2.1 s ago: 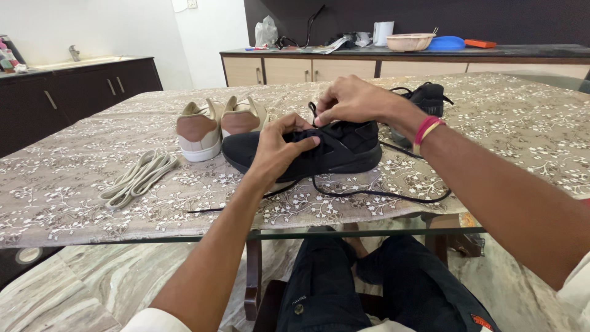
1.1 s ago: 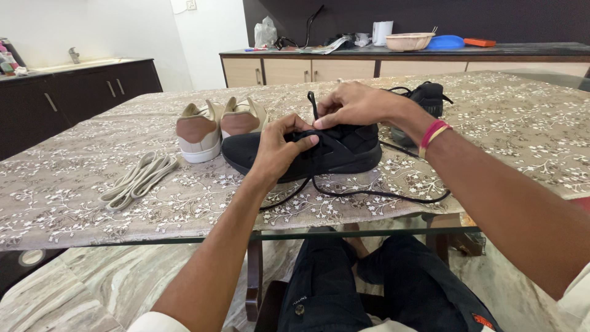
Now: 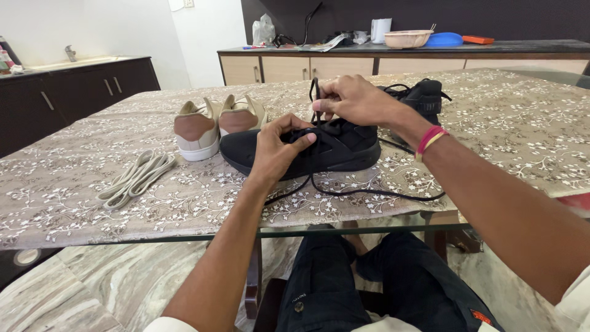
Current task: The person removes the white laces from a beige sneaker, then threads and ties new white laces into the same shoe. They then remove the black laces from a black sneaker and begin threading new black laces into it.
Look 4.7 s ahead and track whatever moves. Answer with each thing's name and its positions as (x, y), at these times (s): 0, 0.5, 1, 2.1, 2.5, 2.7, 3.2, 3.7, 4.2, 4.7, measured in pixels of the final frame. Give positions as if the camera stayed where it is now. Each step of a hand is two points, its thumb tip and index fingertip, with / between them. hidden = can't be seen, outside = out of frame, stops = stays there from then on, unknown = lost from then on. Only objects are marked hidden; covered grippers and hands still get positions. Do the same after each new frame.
left hand: (314, 139)/(309, 130) (319, 130)/(306, 136) (319, 125)/(315, 120) (318, 98)/(312, 105) (323, 121)/(313, 117) (321, 119)/(313, 116) (312, 108)/(305, 113) (314, 97)/(306, 104) (322, 119)/(308, 121) (310, 107)/(301, 113)
right hand: (314, 109)/(324, 112) (317, 105)/(326, 108) (319, 96)/(323, 90) (320, 110)/(320, 102) (319, 97)/(328, 92) (317, 94)/(322, 95) (316, 120)/(321, 112) (316, 114)/(321, 110) (313, 101)/(317, 102) (318, 120)/(316, 113)

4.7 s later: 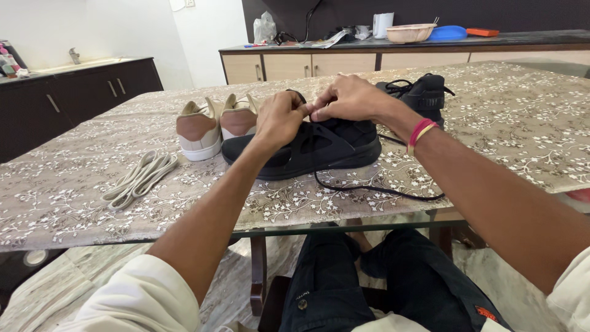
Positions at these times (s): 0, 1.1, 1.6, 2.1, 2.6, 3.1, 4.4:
black sneaker: (308, 148) (308, 148) (307, 147) (308, 149) (297, 149) (302, 158) (316, 157)
black shoelace: (347, 188) (348, 190) (348, 189) (348, 189) (348, 189) (334, 196) (341, 181)
left hand: (310, 105)/(301, 111) (291, 117)/(301, 114) (295, 119)/(295, 119) (309, 116)/(298, 121) (322, 144)/(311, 143) (321, 182)/(319, 173) (328, 156)/(319, 145)
right hand: (317, 118)/(316, 111) (336, 73)/(334, 83) (375, 39)/(362, 44) (327, 93)/(322, 88) (344, 117)/(338, 114) (324, 162)/(337, 158) (347, 182)/(348, 178)

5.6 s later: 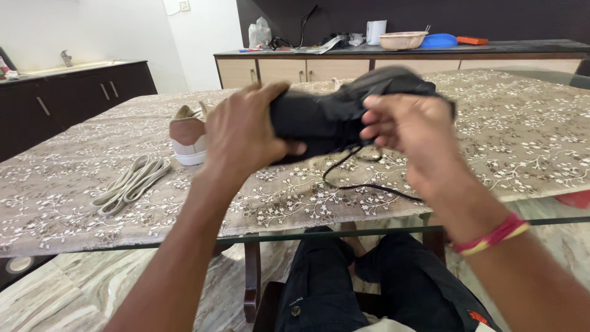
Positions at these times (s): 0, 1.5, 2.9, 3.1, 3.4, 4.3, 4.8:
black sneaker: (327, 120) (396, 127) stops
black shoelace: (330, 181) (388, 189) (411, 186) stops
left hand: (296, 155)/(282, 92) (386, 117)/(378, 112) (416, 122)/(405, 125) (413, 118)/(404, 123) (408, 113)/(402, 121) (404, 113)/(405, 118) (410, 121)/(414, 124)
right hand: (370, 105)/(371, 113) (413, 119)/(421, 120) (403, 96)/(418, 96) (399, 106)/(409, 100) (401, 59)/(400, 66) (436, 104)/(430, 79) (428, 117)/(424, 105)

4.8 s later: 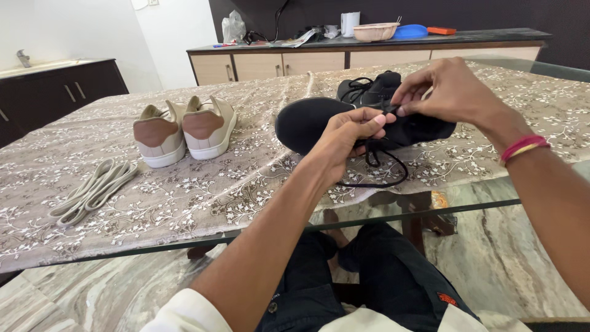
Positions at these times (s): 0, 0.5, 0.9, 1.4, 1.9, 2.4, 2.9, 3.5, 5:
black sneaker: (367, 125) (369, 129) (368, 128) (371, 127) (350, 129) (348, 132) stops
black shoelace: (387, 184) (397, 170) (395, 171) (400, 177) (383, 169) (373, 181) (369, 180) (372, 179) (364, 184)
left hand: (382, 118)/(386, 121) (377, 118)/(365, 111) (376, 117)/(359, 110) (380, 111)/(369, 106) (365, 110)/(349, 101) (362, 116)/(374, 94) (356, 116)/(385, 51) (356, 116)/(366, 102) (355, 117)/(343, 108)
right hand: (399, 113)/(396, 101) (387, 115)/(389, 106) (391, 128)/(393, 120) (418, 143)/(414, 136) (391, 97)/(379, 120) (371, 122)/(374, 120) (367, 119)/(373, 113) (366, 123)/(370, 119) (374, 120)/(386, 125)

